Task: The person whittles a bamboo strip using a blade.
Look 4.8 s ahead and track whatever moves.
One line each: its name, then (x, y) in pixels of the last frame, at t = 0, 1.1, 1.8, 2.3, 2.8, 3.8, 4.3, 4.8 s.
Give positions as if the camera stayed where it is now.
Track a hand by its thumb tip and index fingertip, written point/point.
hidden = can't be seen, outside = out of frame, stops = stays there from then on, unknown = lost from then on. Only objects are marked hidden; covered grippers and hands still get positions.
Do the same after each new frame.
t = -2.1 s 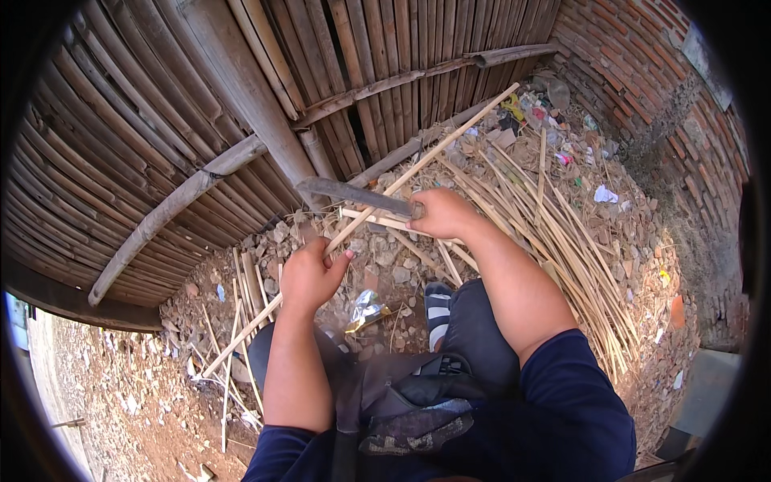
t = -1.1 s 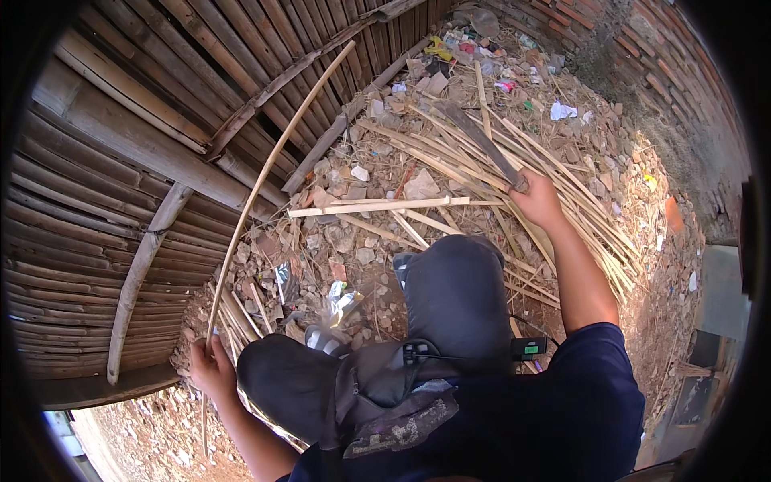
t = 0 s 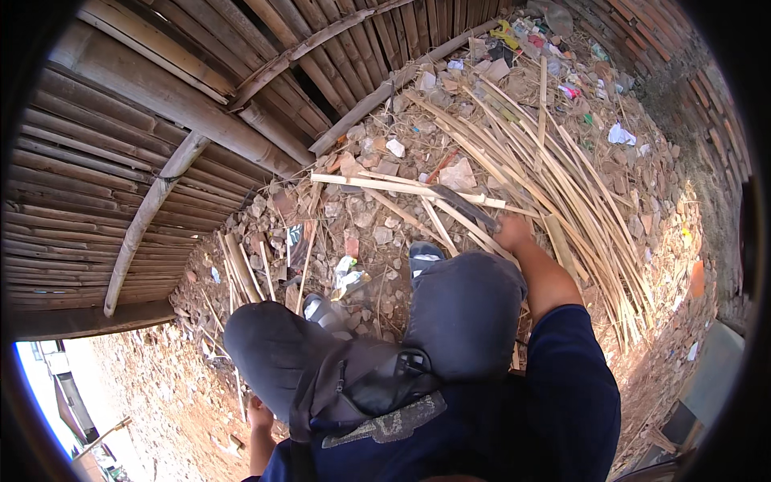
machete with dark blade: (466, 207) (462, 193) (456, 152) (431, 57) (278, 172) (274, 165) (273, 165) (288, 147)
long thin bamboo strip: (301, 295) (275, 283) stops
wide pale bamboo strip with a node: (422, 190) (402, 170) (323, 196) (308, 198) (286, 170) (288, 177) stops
left hand: (266, 398)/(262, 398) (214, 275)/(208, 270) (315, 230)/(293, 198) (281, 231)/(274, 224) (249, 231)/(239, 227) (252, 231)/(241, 237) (249, 230)/(235, 236) (247, 233)/(235, 234)
right hand: (497, 236)/(498, 226) (501, 202)/(499, 191) (498, 170)/(493, 157) (495, 117)/(499, 102) (345, 196)/(351, 173) (346, 183)/(349, 160) (349, 188)/(347, 163) (353, 177)/(358, 157)

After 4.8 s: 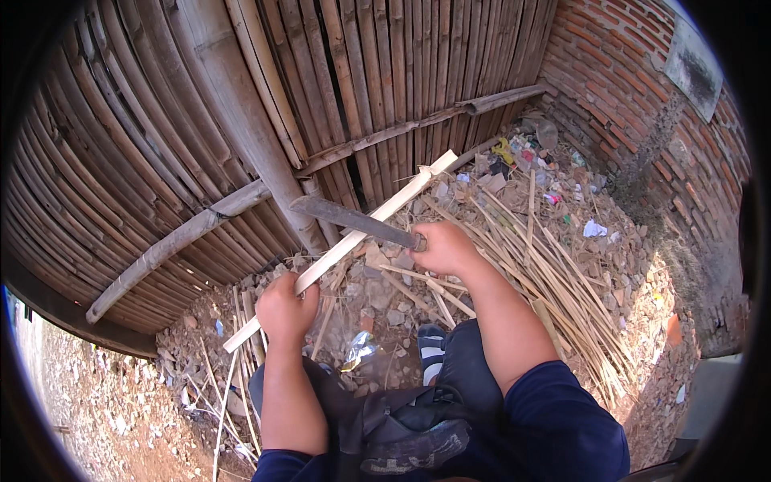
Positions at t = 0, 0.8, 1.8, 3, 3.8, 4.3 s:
machete with dark blade: (359, 222) (406, 175) (398, 169) (351, 217) (404, 177) (386, 184)
wide pale bamboo strip with a node: (341, 248) (339, 252) (331, 246) (324, 246) (331, 254) (332, 252)
right hand: (410, 256)/(412, 242) (433, 227)/(437, 212) (426, 223)/(436, 205) (409, 249)/(416, 235) (437, 228)/(442, 212) (423, 241)/(424, 225)

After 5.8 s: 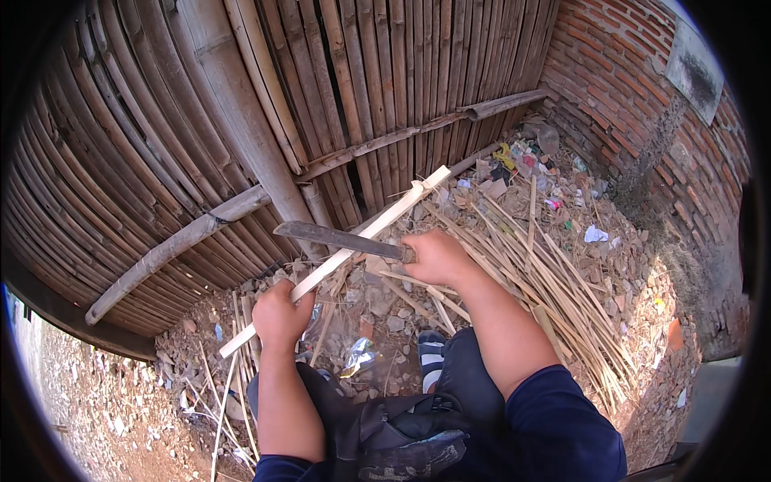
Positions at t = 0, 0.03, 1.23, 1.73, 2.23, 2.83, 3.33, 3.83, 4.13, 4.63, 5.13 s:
machete with dark blade: (345, 240) (345, 240) (359, 219) (398, 187) (414, 177) (403, 178) (337, 259) (501, 174) (459, 142) (405, 165) (410, 168)
wide pale bamboo strip with a node: (335, 260) (335, 261) (335, 262) (331, 257) (341, 258) (331, 256) (340, 258) (325, 224) (333, 240) (339, 253) (338, 250)
left hand: (309, 293)/(293, 296) (309, 294)/(293, 296) (313, 292)/(296, 297) (309, 290)/(294, 296) (312, 290)/(296, 294) (303, 294)/(289, 298) (311, 295)/(297, 298) (287, 288)/(279, 296) (302, 287)/(287, 300) (321, 287)/(295, 299) (319, 283)/(290, 298)
right hand: (410, 266)/(411, 250) (409, 267)/(409, 252) (416, 251)/(418, 232) (436, 236)/(441, 221) (447, 229)/(452, 214) (434, 242)/(437, 228) (406, 269)/(400, 254) (478, 211)/(484, 211) (449, 203)/(460, 198) (430, 218)/(438, 211) (436, 226)/(440, 209)

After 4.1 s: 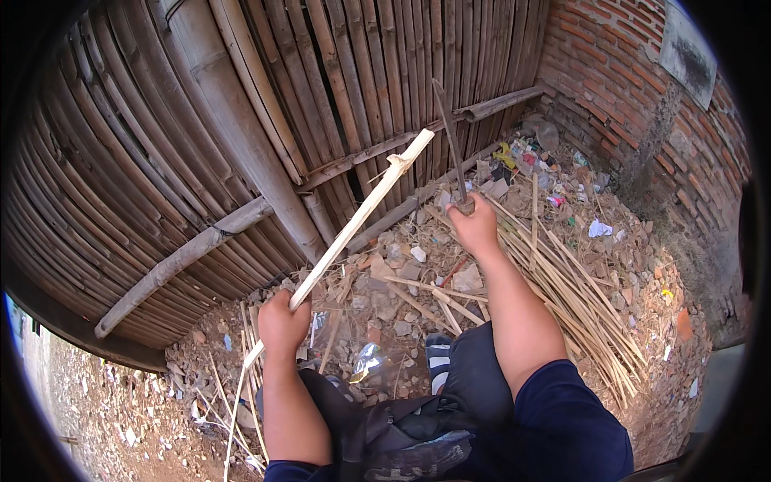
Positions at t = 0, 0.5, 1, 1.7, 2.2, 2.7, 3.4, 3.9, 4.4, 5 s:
machete with dark blade: (454, 145) (402, 172) (407, 174) (407, 176) (359, 229) (361, 223) (400, 182) (368, 220) (357, 233) (407, 183)
wide pale bamboo strip with a node: (335, 248) (341, 261) (340, 257) (345, 256) (350, 268) (345, 261) stops
left hand: (307, 296)/(293, 309) (325, 295)/(300, 308) (323, 291)/(296, 306) (325, 291)/(302, 303) stops
right hand: (448, 206)/(458, 200) (429, 222)/(437, 214) (436, 229)/(439, 213) (435, 231)/(441, 217) (414, 261)/(412, 242) (413, 255)/(415, 240) (429, 239)/(432, 225) (424, 251)/(425, 239) (415, 260)/(412, 244) (438, 230)/(443, 215)

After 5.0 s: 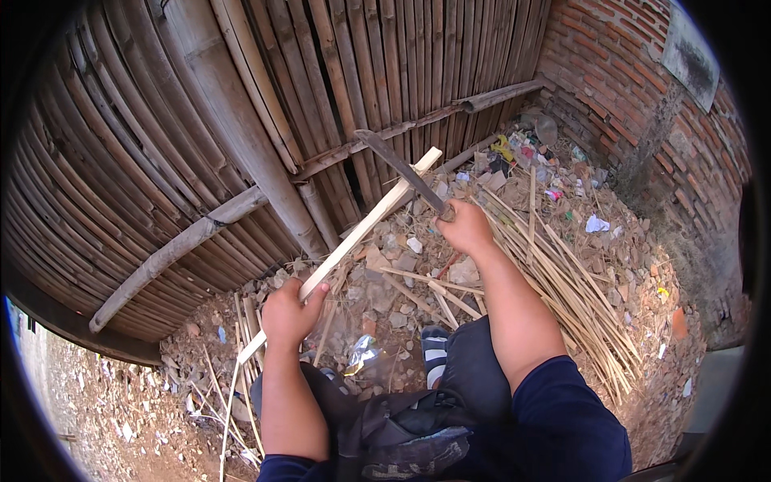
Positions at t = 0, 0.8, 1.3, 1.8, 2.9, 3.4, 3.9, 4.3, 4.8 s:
machete with dark blade: (406, 172) (409, 176) (379, 201) (361, 215) (353, 243) (397, 189) (372, 216) stops
wide pale bamboo strip with a node: (339, 253) (343, 260) (346, 256) (349, 256) (349, 261) (348, 266) (353, 271) stops
left hand: (324, 286)/(303, 295) (326, 290)/(308, 297) (321, 292)/(305, 296) (324, 291)/(311, 295) (325, 291)/(311, 293) (329, 294)/(314, 294) (339, 293)/(319, 298) (344, 293)/(323, 299) (348, 295)/(326, 299)
right hand: (437, 221)/(442, 206) (436, 225)/(442, 211) (423, 242)/(427, 227) (411, 250)/(413, 237) (409, 264)/(410, 245) (426, 235)/(434, 221) (413, 255)/(419, 236) stops

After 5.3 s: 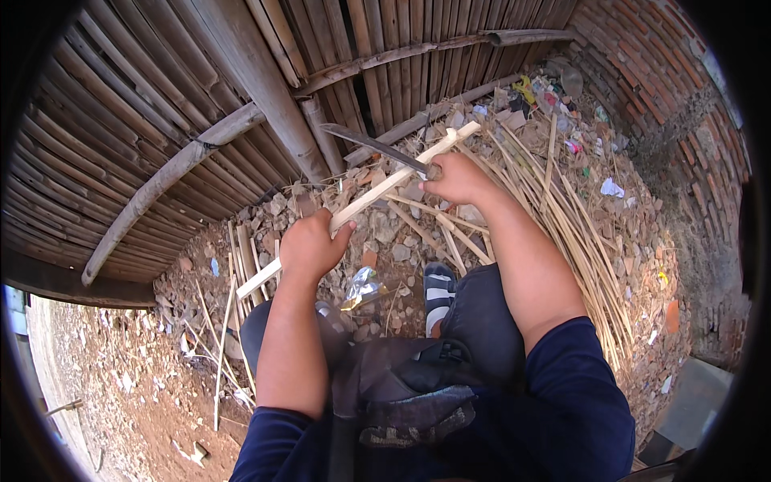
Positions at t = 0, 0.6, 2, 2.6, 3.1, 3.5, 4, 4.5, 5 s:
machete with dark blade: (382, 148) (392, 113) (351, 157) (373, 124) (356, 145) (362, 146) (380, 128) (404, 113) (406, 106)
wide pale bamboo strip with a node: (357, 206) (360, 192) (354, 183) (349, 181) (347, 179) (347, 176) (347, 182) (350, 179) (354, 178)
left hand: (352, 225)/(325, 230) (349, 217)/(328, 218) (334, 214)/(314, 220) (329, 216)/(311, 220) (329, 216)/(310, 222) (331, 212)/(312, 219) (333, 211)/(312, 216) (333, 211)/(314, 217) (338, 212)/(318, 208)
right hand: (424, 190)/(434, 175) (422, 166)/(438, 155) (410, 193)/(419, 177) (418, 175)/(429, 166) (409, 185)/(418, 171) (412, 183)/(422, 170) (422, 174)/(432, 164) (429, 167)/(441, 159) (431, 163)/(444, 153)

